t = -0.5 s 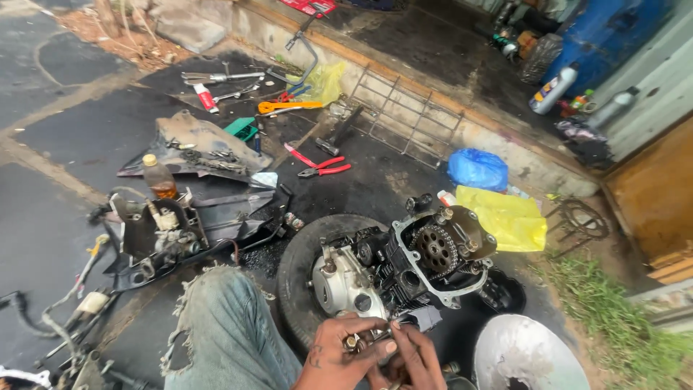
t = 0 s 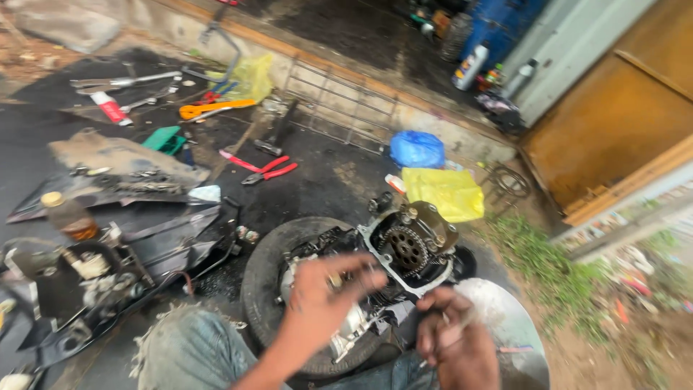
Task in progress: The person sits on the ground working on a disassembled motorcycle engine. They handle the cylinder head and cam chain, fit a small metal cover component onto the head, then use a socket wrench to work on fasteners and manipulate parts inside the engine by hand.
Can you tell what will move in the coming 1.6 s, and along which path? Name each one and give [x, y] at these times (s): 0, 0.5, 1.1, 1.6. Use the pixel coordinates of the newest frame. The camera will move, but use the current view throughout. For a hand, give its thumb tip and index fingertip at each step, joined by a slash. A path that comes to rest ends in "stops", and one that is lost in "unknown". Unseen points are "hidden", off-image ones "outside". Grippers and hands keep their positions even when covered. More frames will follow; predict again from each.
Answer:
bunch of engine bolts: [346, 277] [320, 236] [317, 235] [322, 239]
long hex-head bolt: [455, 323] [451, 245] [440, 246] [434, 240]
left hand: [385, 283]/[377, 265] [341, 236]/[337, 227] [338, 235]/[333, 224] [344, 240]/[337, 227]
right hand: [438, 327]/[436, 295] [450, 237]/[438, 219] [425, 236]/[433, 230] [419, 234]/[425, 236]

